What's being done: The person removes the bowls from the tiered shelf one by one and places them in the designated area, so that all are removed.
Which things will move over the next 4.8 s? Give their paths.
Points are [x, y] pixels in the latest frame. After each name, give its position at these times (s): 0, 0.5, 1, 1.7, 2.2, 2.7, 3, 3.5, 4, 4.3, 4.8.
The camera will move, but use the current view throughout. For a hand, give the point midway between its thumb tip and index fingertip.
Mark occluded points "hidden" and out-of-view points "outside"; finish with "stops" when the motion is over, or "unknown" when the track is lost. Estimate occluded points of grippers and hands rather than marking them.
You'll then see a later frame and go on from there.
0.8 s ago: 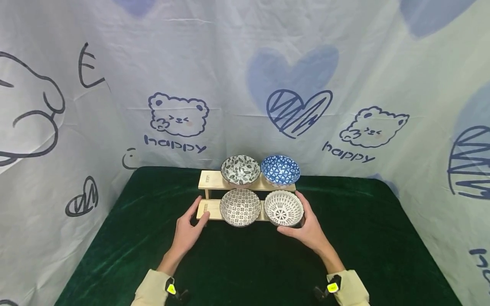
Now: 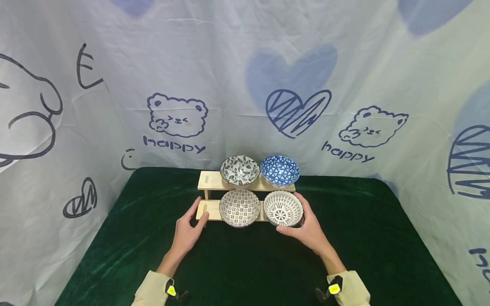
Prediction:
white bowl with radial pattern: [283, 208] [283, 208] [285, 208] [292, 207] [299, 205] [308, 202] [311, 200] [316, 200] [316, 201] [314, 198] [313, 195]
right hand: [283, 205] [283, 205] [284, 206] [291, 203] [298, 202] [306, 200] [309, 198] [314, 197] [315, 198] [312, 196] [312, 193]

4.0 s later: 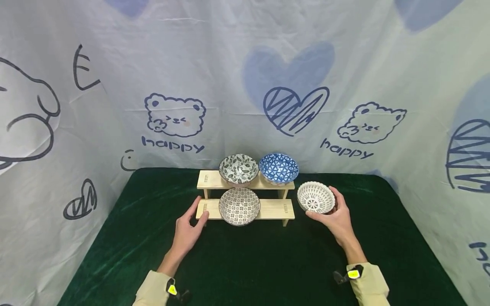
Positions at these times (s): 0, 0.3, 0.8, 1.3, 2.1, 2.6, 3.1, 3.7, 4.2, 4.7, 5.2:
right hand: [314, 195] [312, 193] [312, 191] [313, 188] [314, 188] [314, 188] [315, 190] [320, 197] [319, 203] [303, 206] [287, 208]

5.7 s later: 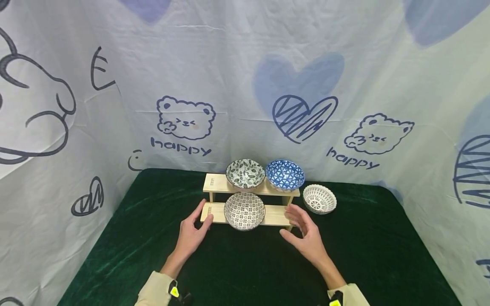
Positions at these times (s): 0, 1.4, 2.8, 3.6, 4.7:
right hand: [281, 214] [254, 209] [247, 207] [247, 207] [254, 209]

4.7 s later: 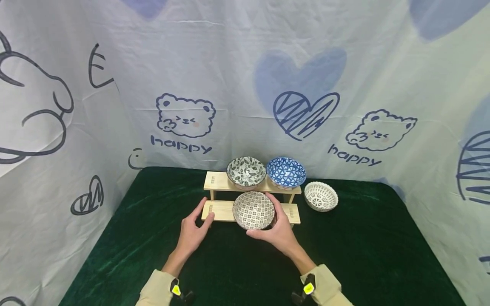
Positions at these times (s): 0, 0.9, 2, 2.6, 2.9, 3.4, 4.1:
brown checkered bowl: [253, 211] [270, 212] [292, 212] [310, 206] [318, 203] [332, 198] [347, 195]
right hand: [255, 207] [270, 207] [293, 208] [309, 204] [317, 202] [330, 196] [343, 193]

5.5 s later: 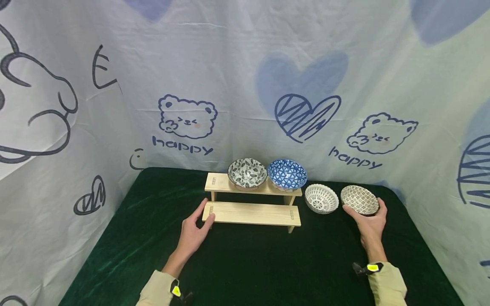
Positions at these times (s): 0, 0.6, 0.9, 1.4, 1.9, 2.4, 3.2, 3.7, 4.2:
right hand: [355, 199] [355, 199] [356, 200] [359, 202] [364, 206] [359, 199] [314, 192] [300, 184] [293, 177]

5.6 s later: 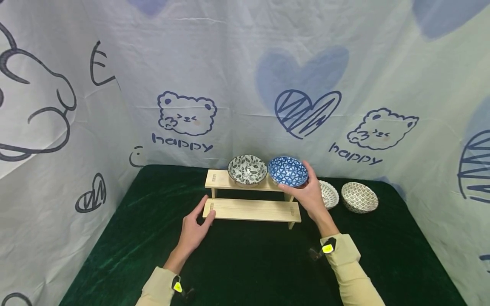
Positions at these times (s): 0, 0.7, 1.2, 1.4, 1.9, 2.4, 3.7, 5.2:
blue patterned bowl: [289, 172] [289, 174] [295, 179] [299, 183] [310, 190] [319, 197] [329, 226] [331, 229]
right hand: [289, 171] [290, 173] [295, 178] [300, 182] [311, 188] [319, 196] [327, 221] [335, 210]

